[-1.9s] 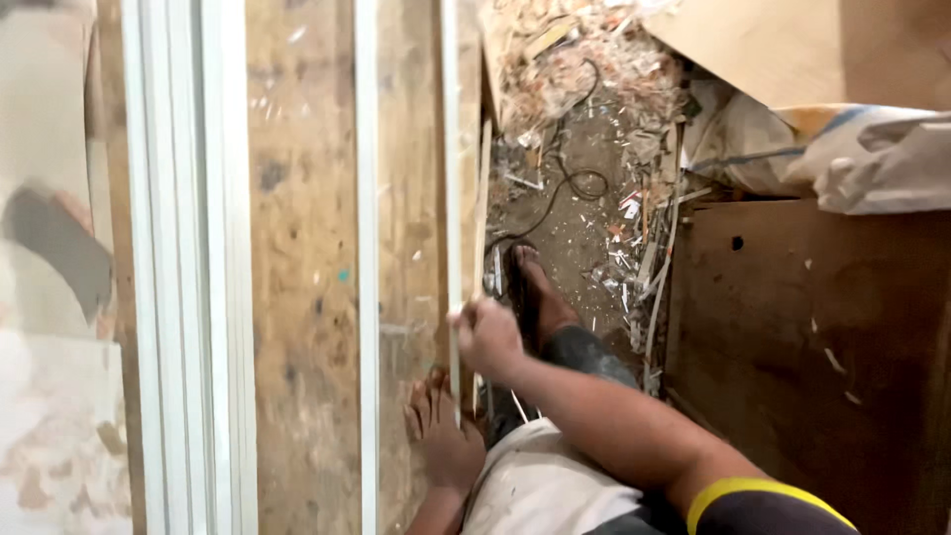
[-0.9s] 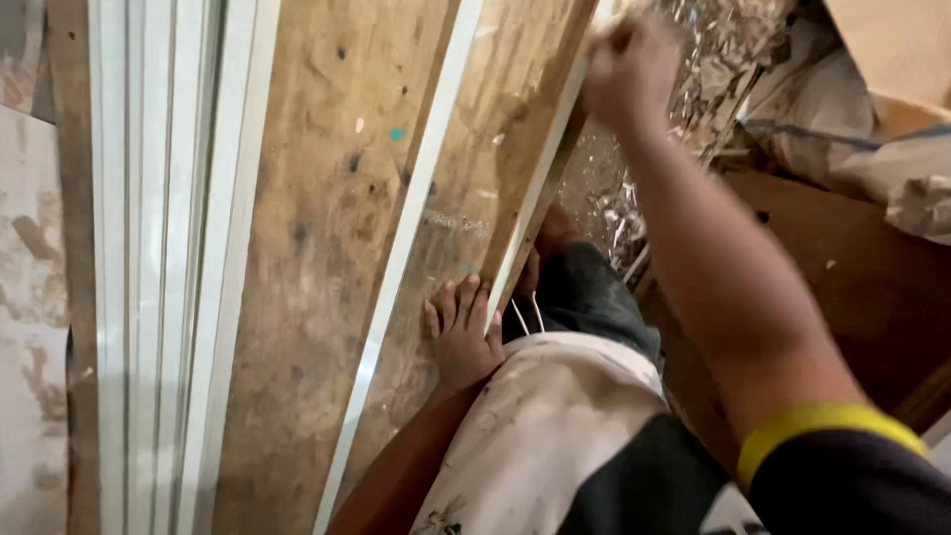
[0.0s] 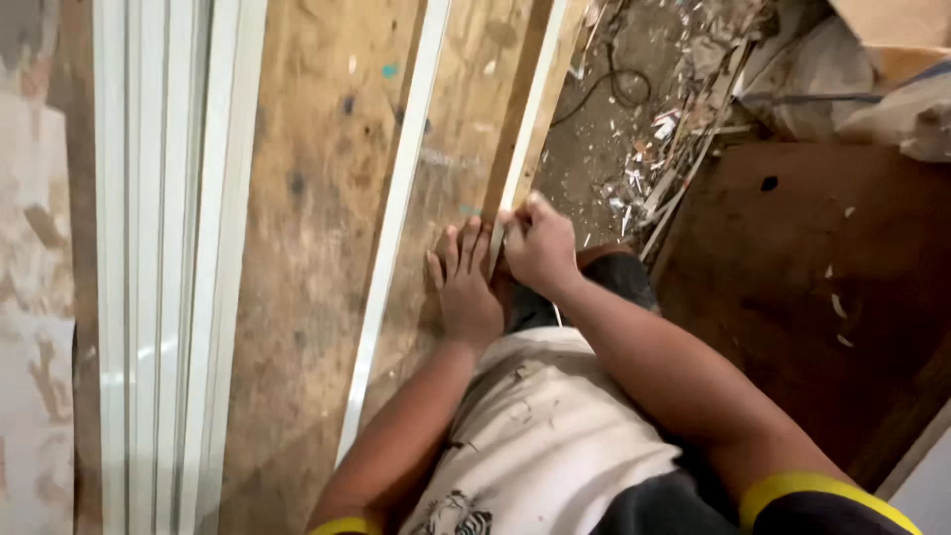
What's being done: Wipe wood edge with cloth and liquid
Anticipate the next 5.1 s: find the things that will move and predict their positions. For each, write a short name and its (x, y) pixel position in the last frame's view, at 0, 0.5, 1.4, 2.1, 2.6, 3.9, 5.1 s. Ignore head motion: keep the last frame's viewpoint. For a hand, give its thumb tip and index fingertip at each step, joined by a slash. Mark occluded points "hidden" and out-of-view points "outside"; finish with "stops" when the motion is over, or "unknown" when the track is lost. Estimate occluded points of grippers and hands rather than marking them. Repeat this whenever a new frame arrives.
small white cloth: (523, 208) (528, 169) (520, 200) (520, 191) (536, 161) (532, 160) (533, 139)
right hand: (513, 206)/(518, 211) (515, 191)/(526, 202) (507, 193)/(517, 212) (509, 189)/(516, 207) (514, 166)/(526, 183) (515, 163)/(525, 185) (518, 145)/(528, 162)

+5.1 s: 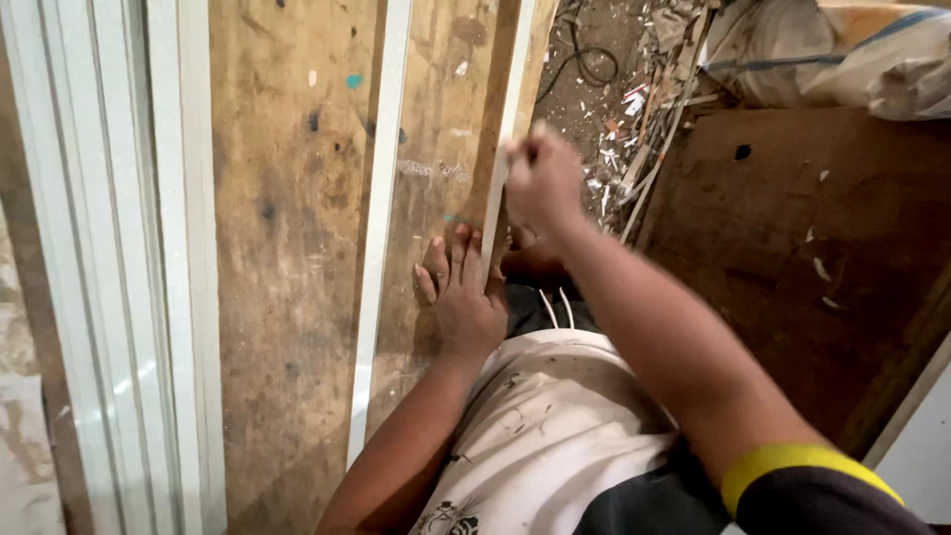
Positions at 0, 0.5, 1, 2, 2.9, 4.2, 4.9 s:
small white cloth: (517, 146) (518, 160) (551, 52) (514, 178) (517, 141) (520, 115) (524, 138)
left hand: (496, 271)/(477, 232) (497, 269)/(480, 233) (495, 266)/(473, 227) (508, 263)/(482, 211) (510, 258)/(481, 222) stops
right hand: (503, 153)/(514, 169) (504, 162)/(516, 177) (572, 17)/outside (503, 187)/(503, 184) (509, 145)/(508, 155) (510, 131)/(516, 109) (508, 144)/(515, 162)

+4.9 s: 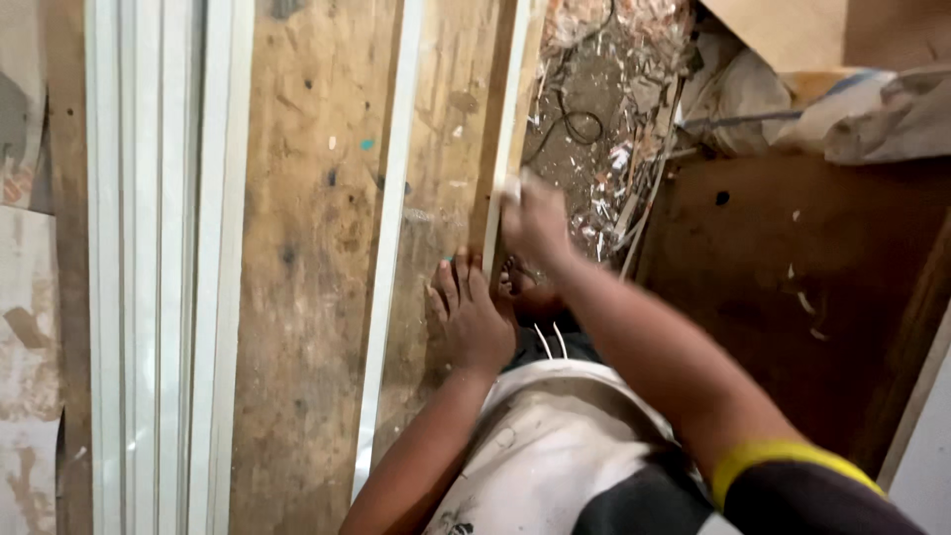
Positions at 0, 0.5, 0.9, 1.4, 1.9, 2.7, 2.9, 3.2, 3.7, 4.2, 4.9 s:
small white cloth: (510, 187) (504, 238) (510, 240) (501, 275) (499, 282) (501, 284) (499, 283) (500, 282) (499, 263) stops
left hand: (501, 290)/(476, 257) (504, 295)/(475, 258) (483, 293)/(478, 258) (497, 255)/(486, 231) (506, 229)/(489, 217) (506, 216)/(494, 222) (509, 217)/(493, 218) (512, 195)/(494, 216) (507, 215)/(489, 216) (506, 183)/(493, 221) (506, 195)/(490, 218)
right hand: (496, 192)/(502, 208) (490, 234)/(498, 244) (499, 241)/(502, 249) (484, 289)/(491, 275) (489, 292)/(496, 286) (491, 290)/(496, 294) (490, 290)/(493, 294) (485, 287)/(491, 290) (487, 270)/(500, 271) (496, 261)/(504, 269) (493, 258)/(515, 278)

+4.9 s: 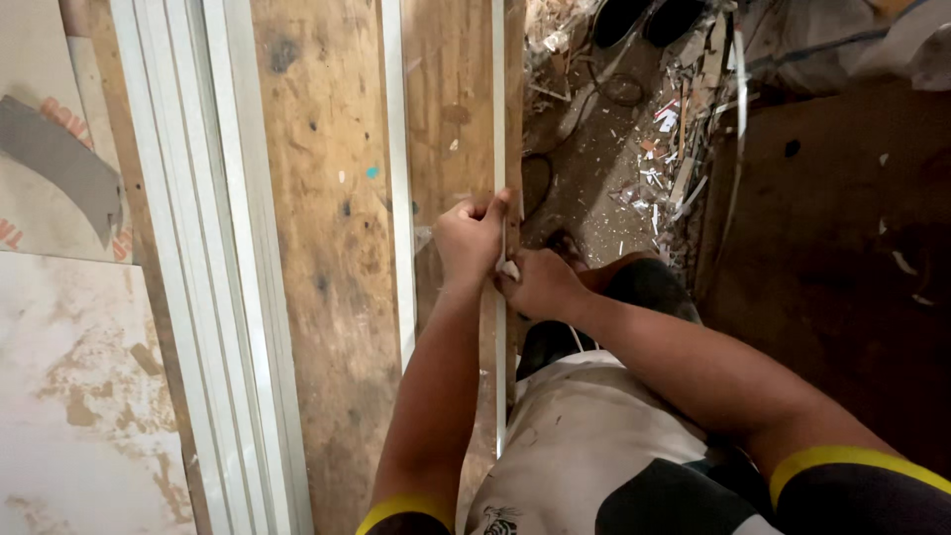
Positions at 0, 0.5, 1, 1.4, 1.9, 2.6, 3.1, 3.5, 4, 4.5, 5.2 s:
small white cloth: (510, 269) (509, 268) (506, 268) (506, 268) (508, 266) (508, 269) (507, 267) (508, 267) (506, 266) (553, 274) (631, 237)
left hand: (505, 201)/(495, 225) (495, 147)/(482, 201) (505, 190)/(499, 200) (504, 156)/(490, 201) (507, 186)/(502, 198) (490, 143)/(476, 190) (508, 175)/(499, 195) (505, 143)/(488, 197) (508, 173)/(496, 192) (502, 164)/(493, 194) (506, 160)/(494, 175)
right hand: (498, 266)/(523, 284) (500, 265)/(522, 276) (497, 275)/(514, 280) (501, 274)/(513, 273) (498, 275)/(516, 275) (498, 269)/(512, 270) (497, 274)/(518, 276) (495, 271)/(523, 273) (494, 271)/(518, 274) (525, 299)/(546, 284) (549, 298)/(557, 284)

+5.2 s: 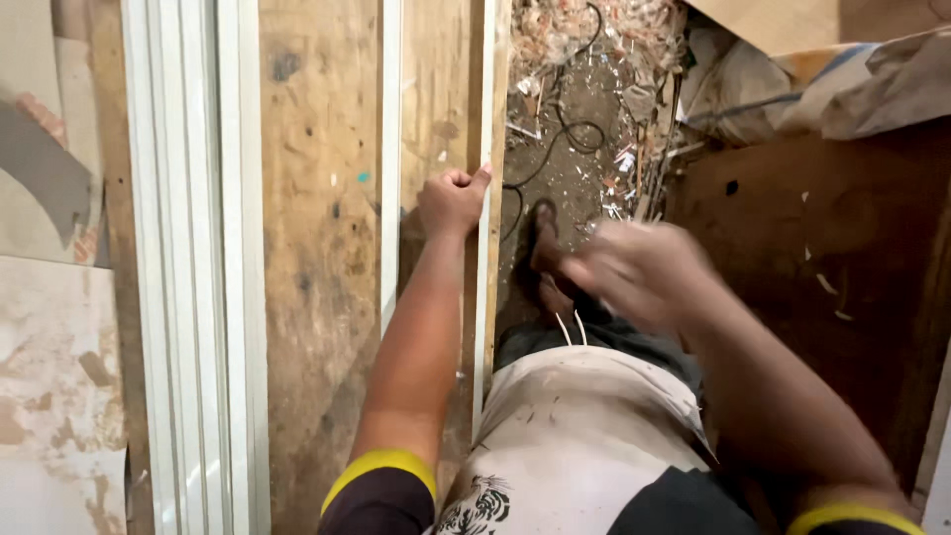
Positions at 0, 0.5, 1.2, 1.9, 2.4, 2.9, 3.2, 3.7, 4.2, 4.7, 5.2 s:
small white cloth: (602, 232) (491, 236) (493, 235) hidden hidden hidden hidden hidden hidden hidden hidden
left hand: (489, 174)/(477, 189) (492, 176)/(478, 199) (489, 165)/(477, 189) (493, 145)/(475, 186) (495, 195)/(488, 163) (521, 184)/(491, 144) (530, 175)/(490, 135) (505, 180)/(493, 162) (494, 147)/(494, 159) (485, 155)/(485, 165) (494, 166)/(489, 164)
right hand: (531, 284)/(537, 275) (479, 243)/(496, 249) (481, 242)/(492, 248) (478, 241)/(495, 251) (482, 242)/(499, 247) (486, 238)/(498, 245) (480, 247)/(490, 253) (485, 240)/(495, 255) (483, 223)/(490, 232) (478, 236)/(489, 242) (485, 237)/(494, 238)

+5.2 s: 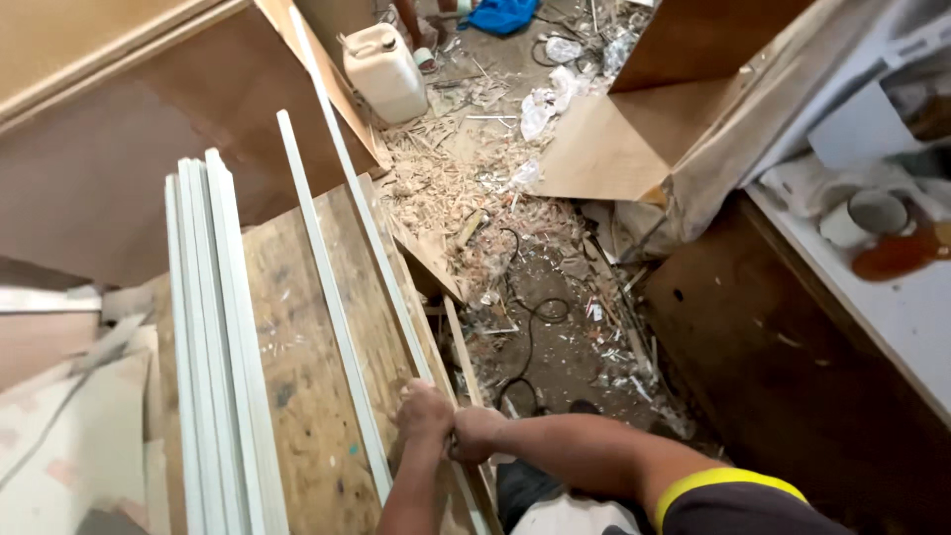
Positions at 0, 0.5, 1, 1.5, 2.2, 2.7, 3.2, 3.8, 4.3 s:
left hand: (429, 395)/(429, 393) (443, 368)/(425, 326) (432, 395)/(418, 381) (428, 383)/(422, 385) (431, 391)/(424, 390) (423, 380)/(423, 390) (426, 371)/(423, 390) (425, 387)/(421, 392) (401, 368)/(415, 391)

